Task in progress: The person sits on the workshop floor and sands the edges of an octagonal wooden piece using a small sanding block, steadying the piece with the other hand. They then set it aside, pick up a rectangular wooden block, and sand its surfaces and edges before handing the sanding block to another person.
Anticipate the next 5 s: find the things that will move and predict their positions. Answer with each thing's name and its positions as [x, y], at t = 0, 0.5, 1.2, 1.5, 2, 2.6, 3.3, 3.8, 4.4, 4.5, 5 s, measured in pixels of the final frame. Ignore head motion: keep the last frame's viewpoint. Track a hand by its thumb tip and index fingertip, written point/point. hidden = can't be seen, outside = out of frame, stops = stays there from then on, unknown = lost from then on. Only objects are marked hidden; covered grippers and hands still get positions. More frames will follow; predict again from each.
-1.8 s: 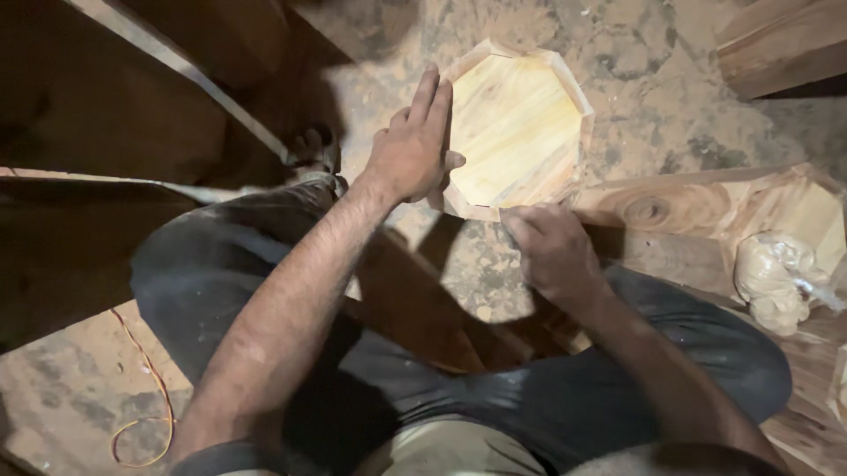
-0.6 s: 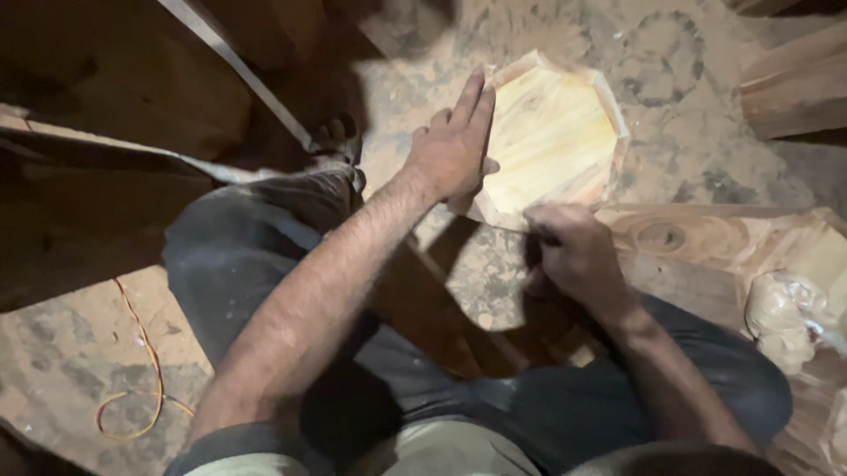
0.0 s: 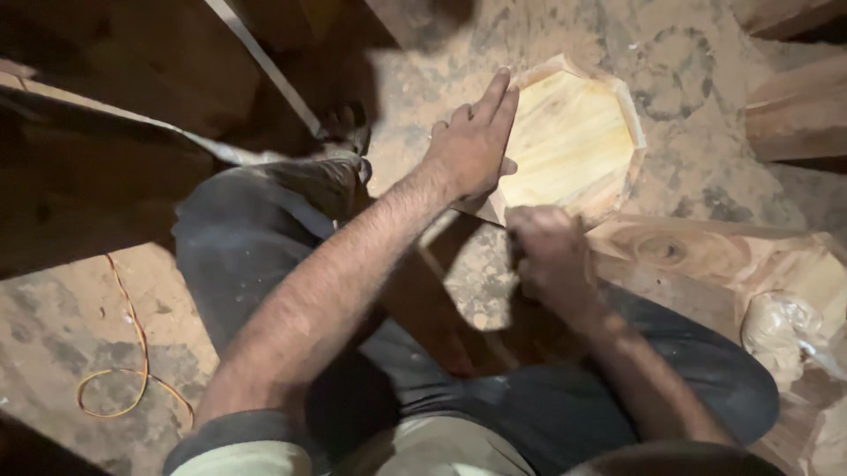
octagonal wooden piece: [564, 143] [568, 140] [575, 137] [568, 137] [569, 138] [562, 146] [542, 153] [513, 158] [531, 166] [529, 166] [538, 165]
small dark sanding block: [513, 241] [524, 237] [559, 217] [563, 229] [539, 225] [574, 249] [607, 230] [617, 164] [634, 190] [625, 193] [651, 176]
left hand: [509, 175]/[510, 88] [513, 171]/[516, 85] [520, 169]/[521, 80] [515, 166]/[517, 78] [504, 174]/[511, 86] [503, 175]/[509, 88] [490, 141]/[479, 73] [474, 232]/[431, 183] [481, 189]/[493, 120] [477, 196]/[489, 124] [490, 184]/[496, 123]
right hand: [538, 248]/[520, 217] [541, 265]/[525, 238] [556, 244]/[540, 222] [558, 232]/[541, 211] [548, 222]/[522, 212] [592, 255]/[560, 233] [604, 230]/[597, 220] [613, 164]/[607, 155] [630, 195]/[629, 183] [622, 193]/[624, 179] [636, 180]/[630, 168]

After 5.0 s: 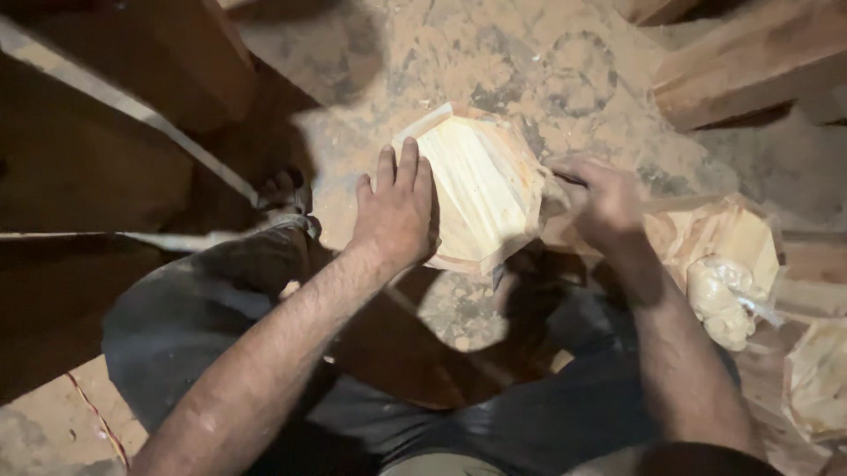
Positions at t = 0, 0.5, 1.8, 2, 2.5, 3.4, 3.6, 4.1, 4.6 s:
small dark sanding block: [566, 176] [541, 203] [538, 238] [527, 248] [508, 262] [510, 266] [484, 263] hidden hidden
left hand: [426, 215]/[416, 159] [414, 231]/[406, 157] [416, 235]/[407, 150] [415, 233]/[407, 149] [416, 226]/[408, 148] [418, 222]/[411, 145] [418, 236]/[407, 152] [422, 238]/[410, 150] [410, 217]/[406, 149]
right hand: [554, 182]/[546, 173] [544, 212]/[534, 196] [530, 239]/[525, 232] [525, 247]/[519, 242] [515, 264]/[498, 251] [515, 270]/[495, 255] [494, 278]/[485, 252] [496, 279]/[487, 260] [491, 280]/[476, 267]

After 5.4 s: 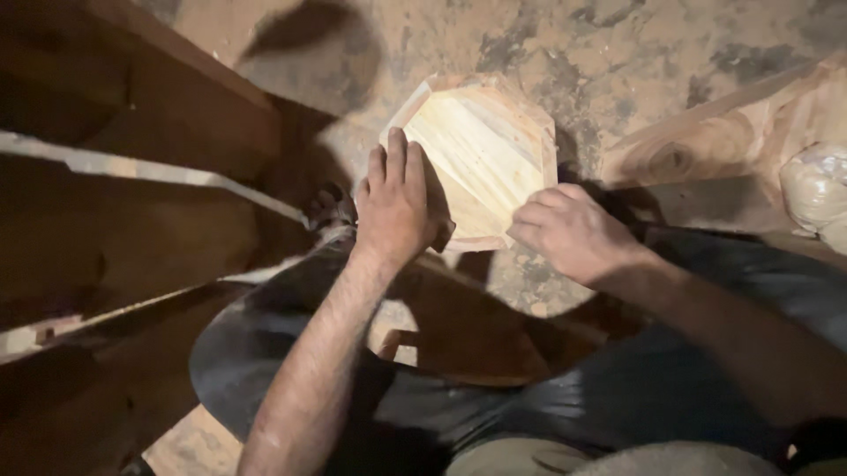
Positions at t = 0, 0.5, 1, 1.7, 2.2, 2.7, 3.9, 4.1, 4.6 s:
octagonal wooden piece: [468, 161] [476, 156] [487, 142] [483, 147] [479, 150] stops
small dark sanding block: hidden [546, 181] [555, 162] [607, 153] [579, 206] [579, 183] [551, 219] [558, 221] [535, 235]
left hand: [436, 219]/[409, 143] [444, 214]/[411, 136] [447, 183]/[426, 123] [464, 206]/[425, 129] [445, 198]/[419, 134] [440, 198]/[417, 136] [452, 207]/[419, 134] [443, 189]/[420, 130] [453, 209]/[420, 131]
right hand: [547, 236]/[524, 224] [550, 174]/[537, 172] [542, 167]/[543, 160] [593, 161]/[592, 154] [590, 202]/[578, 195] [574, 182]/[569, 172] [556, 216]/[539, 213] [572, 218]/[536, 212] [541, 244]/[522, 227]

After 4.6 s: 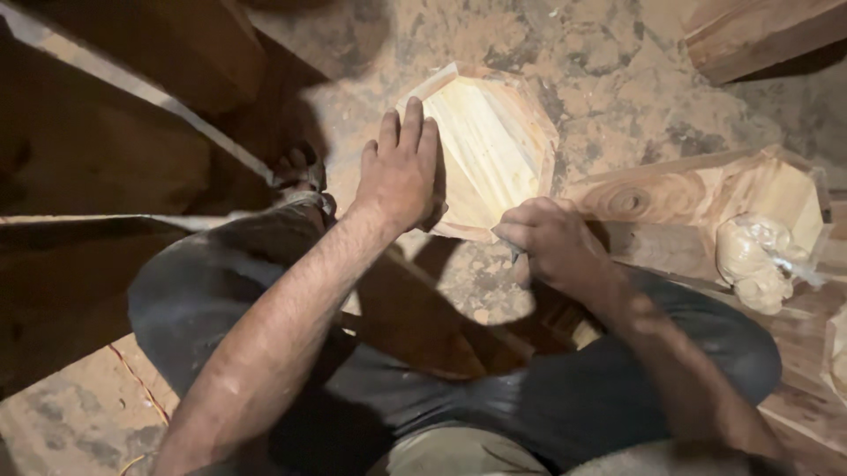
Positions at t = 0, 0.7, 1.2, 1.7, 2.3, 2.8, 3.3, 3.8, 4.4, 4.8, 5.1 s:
octagonal wooden piece: [475, 152] [467, 155] [468, 153] [470, 154] [468, 130] [496, 131] stops
small dark sanding block: [510, 241] [515, 218] [519, 202] [572, 219] [551, 176] [600, 144] [621, 169] [541, 203] [543, 207] [526, 218] [524, 219]
left hand: [437, 200]/[425, 116] [426, 207]/[418, 122] [425, 204]/[419, 123] [426, 179]/[419, 118] [406, 150]/[376, 108] [429, 185]/[400, 137] [448, 198]/[419, 117] [444, 198]/[415, 108] stops
right hand: [513, 250]/[500, 231] [554, 190]/[537, 170] [533, 194]/[511, 190] [575, 224]/[567, 215] [542, 183]/[536, 172] [591, 142]/[579, 129] [608, 173]/[608, 158] [553, 203]/[531, 193] [572, 202]/[536, 188] [553, 209]/[524, 194] [537, 223]/[521, 206]

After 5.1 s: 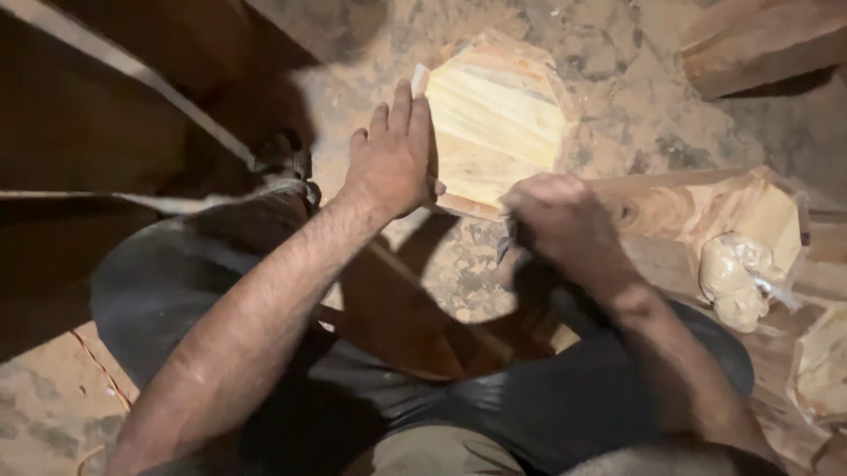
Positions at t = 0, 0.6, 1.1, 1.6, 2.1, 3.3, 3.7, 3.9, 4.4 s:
octagonal wooden piece: [492, 127] [493, 126] [496, 122] [497, 121] [493, 126] [516, 111] [510, 112] [505, 115] [510, 122]
small dark sanding block: [516, 222] [528, 227] [564, 155] [541, 166] [604, 156] [621, 128] [605, 140] [604, 145] [600, 180]
left hand: [437, 192]/[414, 94] [435, 191]/[415, 95] [439, 191]/[418, 93] [446, 186]/[423, 92] [437, 182]/[416, 94] [474, 190]/[446, 149] [449, 156]/[418, 95] [452, 185]/[415, 125] [458, 172]/[420, 103]
right hand: [529, 226]/[513, 208] [547, 220]/[520, 207] [557, 153]/[564, 145] [532, 172]/[546, 168] [576, 166]/[582, 163] [624, 123]/[608, 104] [607, 138]/[594, 125] [595, 151]/[579, 140] [594, 185]/[587, 182]

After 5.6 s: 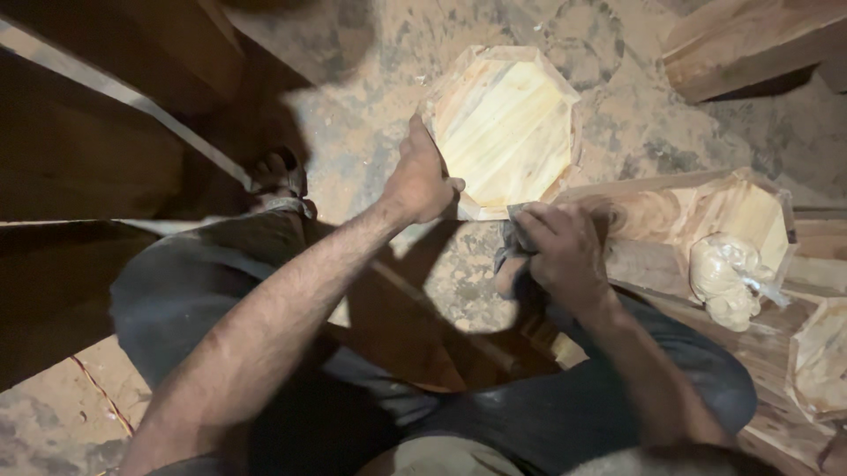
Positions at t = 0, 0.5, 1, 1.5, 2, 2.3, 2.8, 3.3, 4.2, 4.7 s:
small dark sanding block: [523, 225] [509, 225] [502, 222] [493, 213] [491, 218] [513, 221] [500, 228] [491, 209] [579, 192] [540, 216]
left hand: [458, 184]/[410, 108] [462, 182]/[414, 105] [465, 178]/[419, 102] [465, 170]/[418, 103] [469, 169]/[418, 102] [469, 169]/[422, 100] [471, 168]/[421, 103] stops
right hand: [539, 241]/[520, 213] [515, 245]/[516, 207] [525, 233]/[505, 203] [510, 234]/[499, 200] [525, 233]/[495, 201] [513, 235]/[491, 210] [514, 239]/[490, 214] [512, 215]/[488, 200] [566, 197]/[568, 180] [549, 217]/[532, 204]

